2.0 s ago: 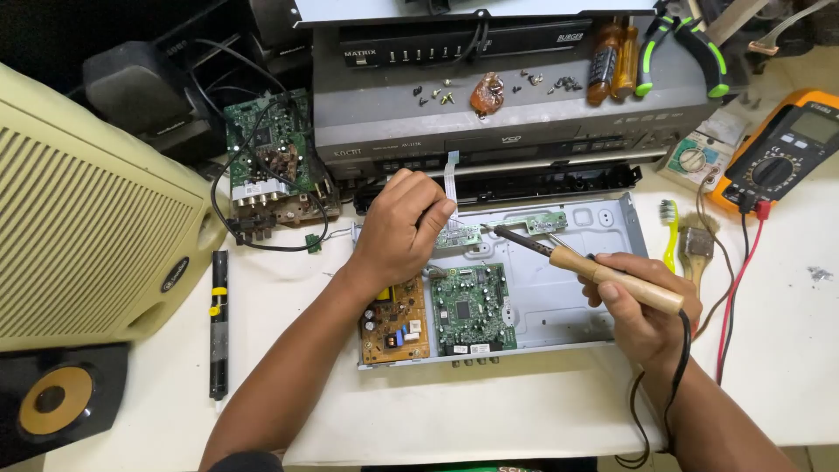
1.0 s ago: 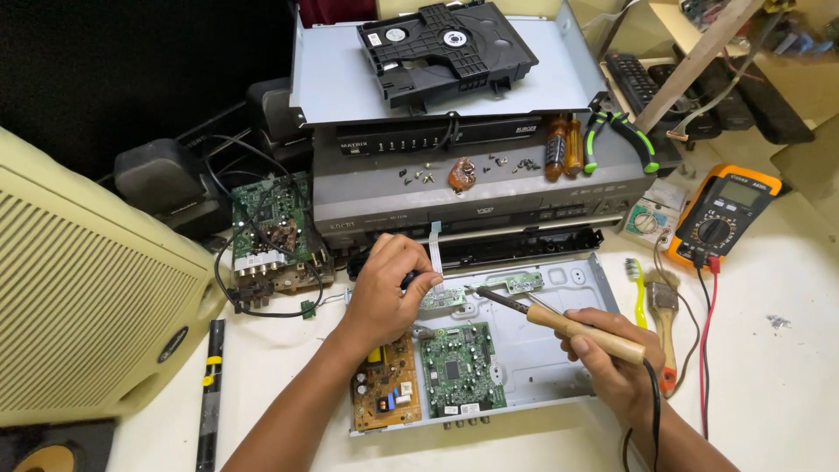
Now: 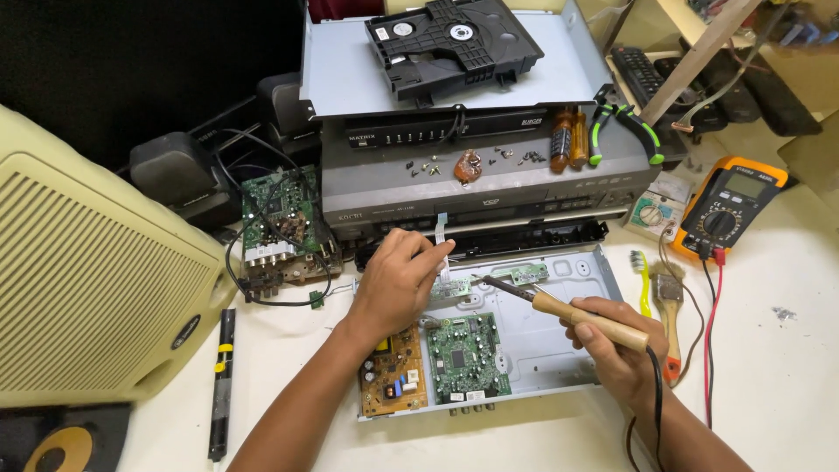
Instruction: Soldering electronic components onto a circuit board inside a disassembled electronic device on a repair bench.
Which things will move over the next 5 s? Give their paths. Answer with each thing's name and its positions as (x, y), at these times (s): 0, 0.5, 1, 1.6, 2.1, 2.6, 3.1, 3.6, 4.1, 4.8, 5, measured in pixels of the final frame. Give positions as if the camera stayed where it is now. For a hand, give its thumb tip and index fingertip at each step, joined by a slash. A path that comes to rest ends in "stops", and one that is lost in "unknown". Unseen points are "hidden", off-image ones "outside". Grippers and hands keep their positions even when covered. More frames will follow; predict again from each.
left hand: (439, 260)/(450, 240) (446, 269)/(451, 270) (444, 276)/(447, 276) (442, 276)/(449, 276) stops

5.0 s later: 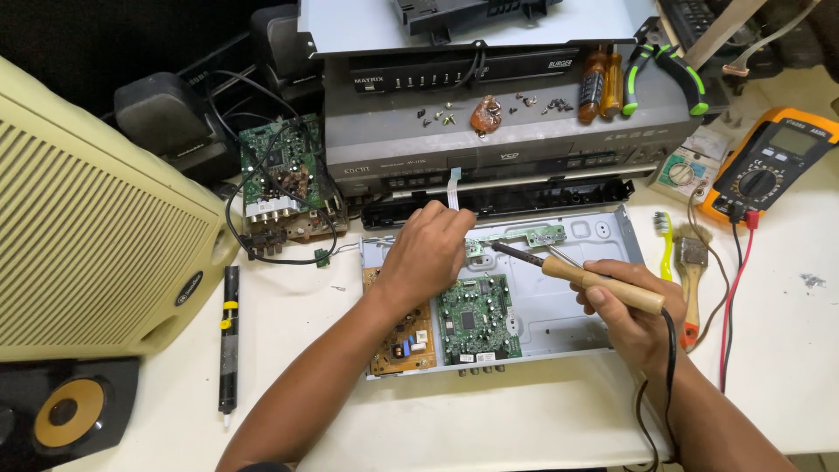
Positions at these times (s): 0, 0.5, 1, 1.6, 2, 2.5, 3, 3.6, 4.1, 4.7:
left hand: (456, 240)/(466, 234) (459, 238)/(467, 234) (446, 236)/(467, 230) (436, 241)/(461, 233) (445, 244)/(465, 238) (452, 237)/(466, 244) (449, 236)/(466, 244) (449, 237)/(467, 243) (450, 244)/(469, 237) (456, 239)/(473, 235)

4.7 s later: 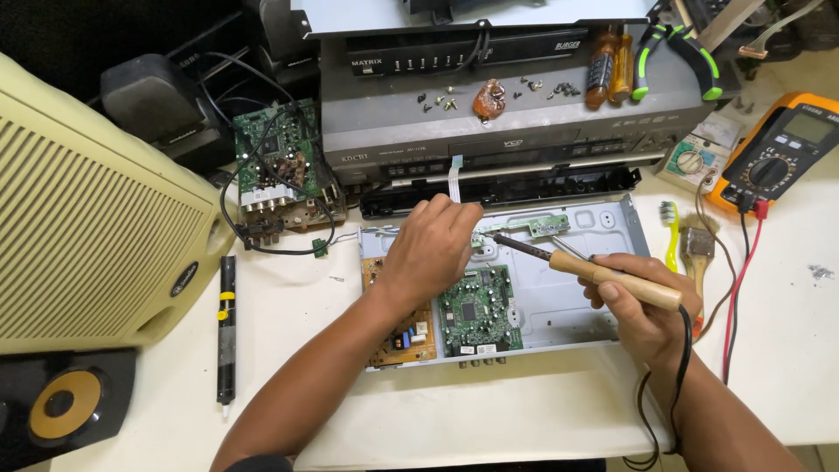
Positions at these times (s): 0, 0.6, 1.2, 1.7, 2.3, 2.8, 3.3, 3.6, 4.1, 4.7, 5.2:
wooden-handled soldering iron: (586, 270) (588, 269) (596, 265) (595, 266) (651, 251) (687, 234) (671, 234) (681, 246) (661, 238) stops
narrow green circuit board with white ribbon cable: (509, 228) (508, 227) (508, 229) (508, 229) (506, 218) (522, 215) (558, 228) (583, 221) (557, 178) (566, 179) (566, 180)
left hand: (457, 228)/(475, 224) (442, 234)/(461, 224) (444, 237)/(465, 230) (468, 244)/(465, 226) (455, 241)/(465, 215) (450, 223)/(464, 215) (465, 233)/(471, 239) (487, 276)/(468, 242) (473, 263)/(458, 231) (483, 276)/(458, 236) (488, 282)/(462, 237)
right hand: (604, 282)/(600, 259) (607, 280)/(602, 258) (616, 274)/(610, 254) (614, 275)/(608, 257) (694, 271)/(680, 250) (742, 259)/(723, 236) (723, 255)/(706, 234) (715, 254)/(703, 242) (709, 254)/(692, 237) (705, 255)/(688, 238) (702, 255)/(685, 238)

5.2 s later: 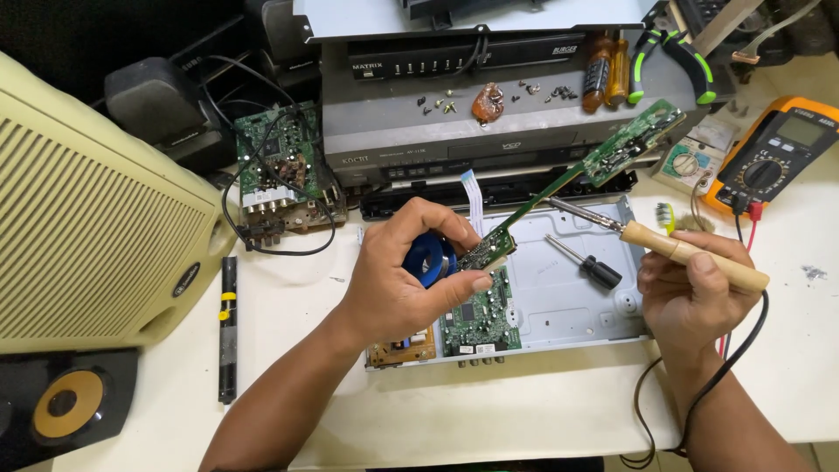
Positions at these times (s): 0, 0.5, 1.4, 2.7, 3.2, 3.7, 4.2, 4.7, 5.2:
wooden-handled soldering iron: (654, 241) (653, 242) (652, 243) (649, 245) (651, 243) (658, 239) (646, 243) (578, 266) (556, 268)
narrow green circuit board with white ribbon cable: (564, 181) (566, 181) (551, 173) (577, 220) (542, 217) (495, 236) (493, 233) stops
blue solder wire spool: (427, 260) (429, 263) (422, 259) (419, 284) (418, 261) (418, 246) (418, 235) (410, 244) (409, 252)
left hand: (488, 281)/(462, 237) (493, 283)/(463, 241) (465, 271)/(449, 236) (486, 286)/(452, 261) (479, 265)/(461, 245) (446, 266)/(440, 248) (446, 246)/(429, 230) (414, 245)/(415, 235) (411, 248)/(413, 244)
right hand: (697, 255)/(681, 238) (695, 256)/(678, 239) (694, 256)/(678, 239) (688, 260)/(673, 241) (695, 256)/(681, 239) (704, 255)/(687, 237) (691, 260)/(676, 242) (611, 276)/(594, 257) (580, 277)/(567, 260)

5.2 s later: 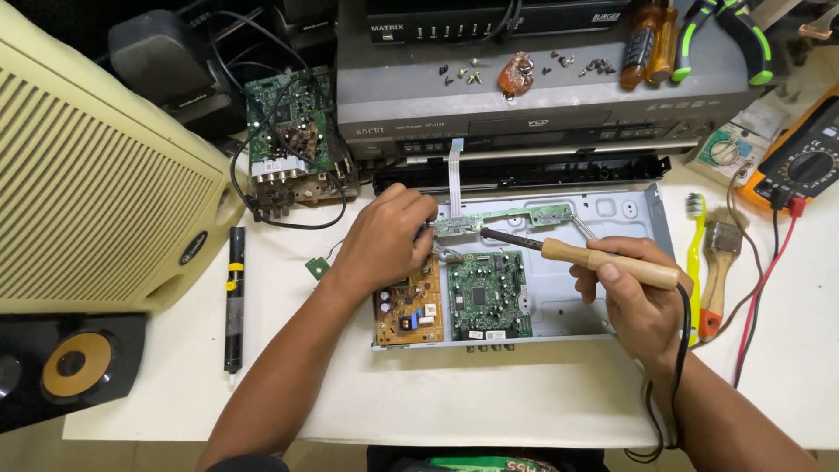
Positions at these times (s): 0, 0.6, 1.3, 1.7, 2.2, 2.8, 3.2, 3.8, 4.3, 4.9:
wooden-handled soldering iron: (578, 257) (575, 256) (574, 260) (575, 261) (588, 261) (581, 267) (580, 267) (569, 268) (557, 268) (556, 271)
right hand: (605, 267)/(590, 249) (601, 267)/(589, 249) (596, 275)/(588, 251) (597, 276)/(590, 253) (614, 277)/(605, 253) (604, 281)/(595, 259) (601, 280)/(594, 258) (589, 285)/(585, 258) (575, 288)/(571, 258) (571, 293)/(566, 266)

